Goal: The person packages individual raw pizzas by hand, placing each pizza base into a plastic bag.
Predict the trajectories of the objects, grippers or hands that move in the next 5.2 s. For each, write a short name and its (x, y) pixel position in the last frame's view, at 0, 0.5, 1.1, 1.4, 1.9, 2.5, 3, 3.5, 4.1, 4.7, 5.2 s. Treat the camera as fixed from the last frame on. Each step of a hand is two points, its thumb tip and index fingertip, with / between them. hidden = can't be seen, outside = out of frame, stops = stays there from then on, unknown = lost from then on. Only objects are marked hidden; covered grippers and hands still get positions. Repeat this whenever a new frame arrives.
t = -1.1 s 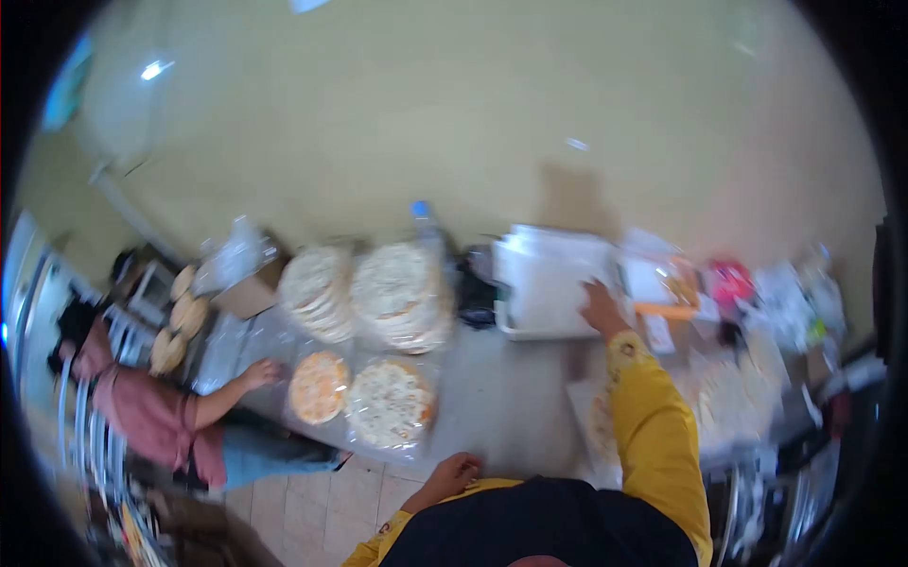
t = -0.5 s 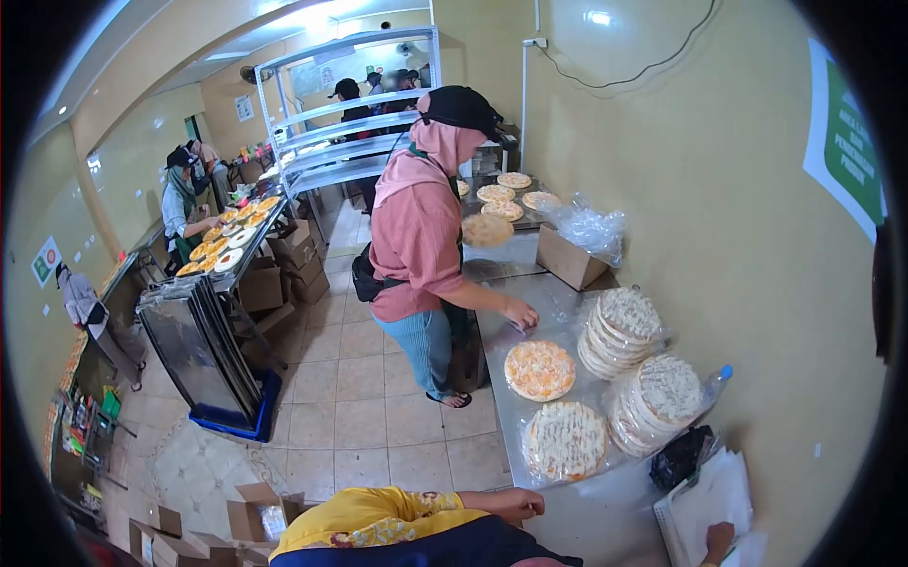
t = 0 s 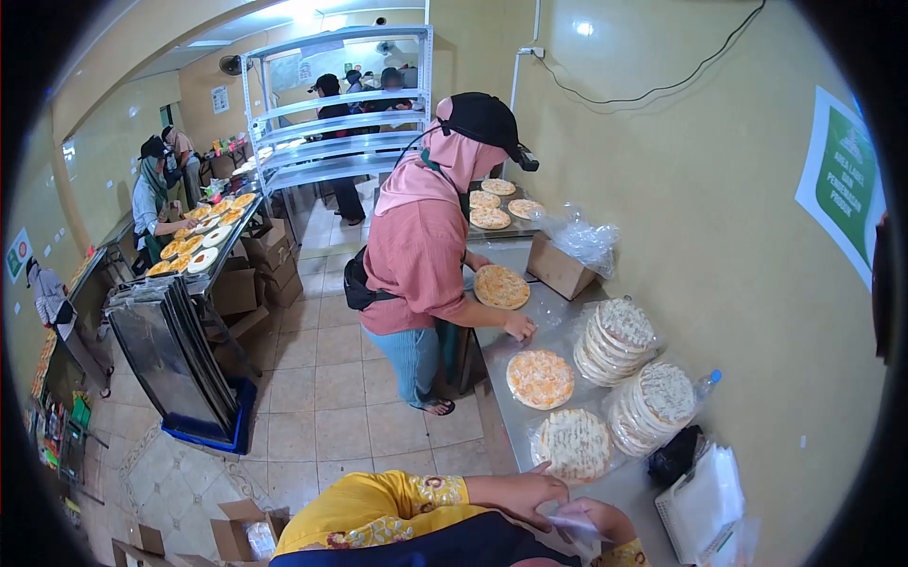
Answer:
clear plastic bag: (572, 524) (518, 501) (527, 469) (535, 495) (521, 513) (497, 504) (487, 490) (506, 458) (648, 506) outside (594, 563)
white-topped raw pizza: (572, 444) (572, 444) (572, 444) (572, 444) (572, 444) (572, 445) (570, 442) (597, 502) outside outside outside
left hand: (536, 528)/(583, 492) (501, 483)/(506, 482) (502, 451)/(506, 442) (530, 485)/(543, 474) (494, 476)/(509, 484) (459, 490)/(492, 480) (446, 488)/(474, 472) (453, 457)/(488, 431) (609, 498)/(647, 483) (598, 541)/(627, 545) (587, 533)/(597, 532)
right hand: (561, 526)/(554, 531) (532, 504)/(519, 502) (552, 493)/(553, 496) (533, 508)/(548, 510) (543, 509)/(553, 513) (591, 469)/(594, 476) (591, 452)/(597, 448) (629, 518)/(625, 497) outside outside outside

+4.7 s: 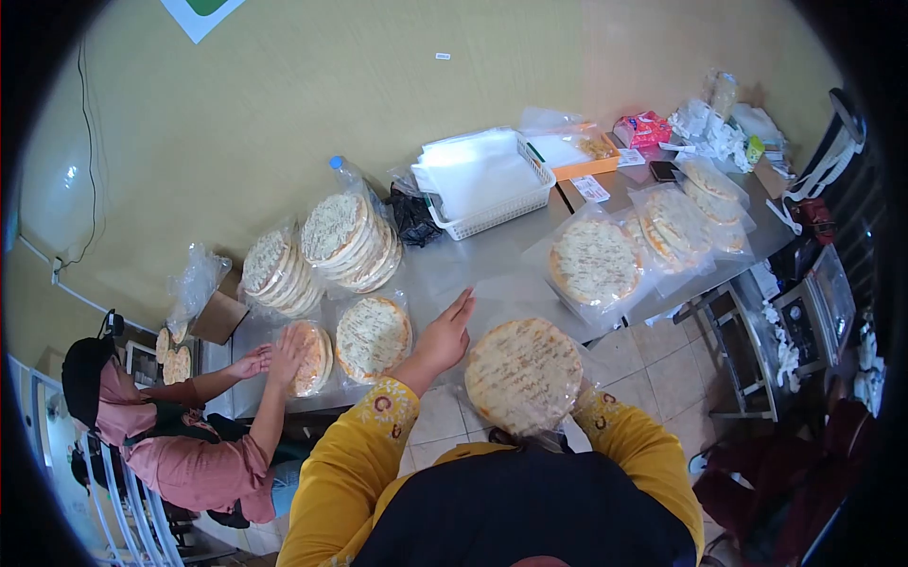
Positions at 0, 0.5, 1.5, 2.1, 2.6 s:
clear plastic bag: (514, 309) (501, 327) (480, 325) (590, 262) (579, 244)
white-topped raw pizza: (524, 374) (509, 335) (477, 319) (592, 258) (581, 240)
left hand: (461, 333)/(473, 297) (448, 345)/(447, 335) (493, 390)/(489, 385) (437, 351)/(433, 337) (442, 343)/(440, 333)
right hand: (568, 336)/(534, 332) (555, 310)/(521, 298) (506, 319)/(491, 306) (640, 281)/(638, 268) (565, 163)/(560, 142)

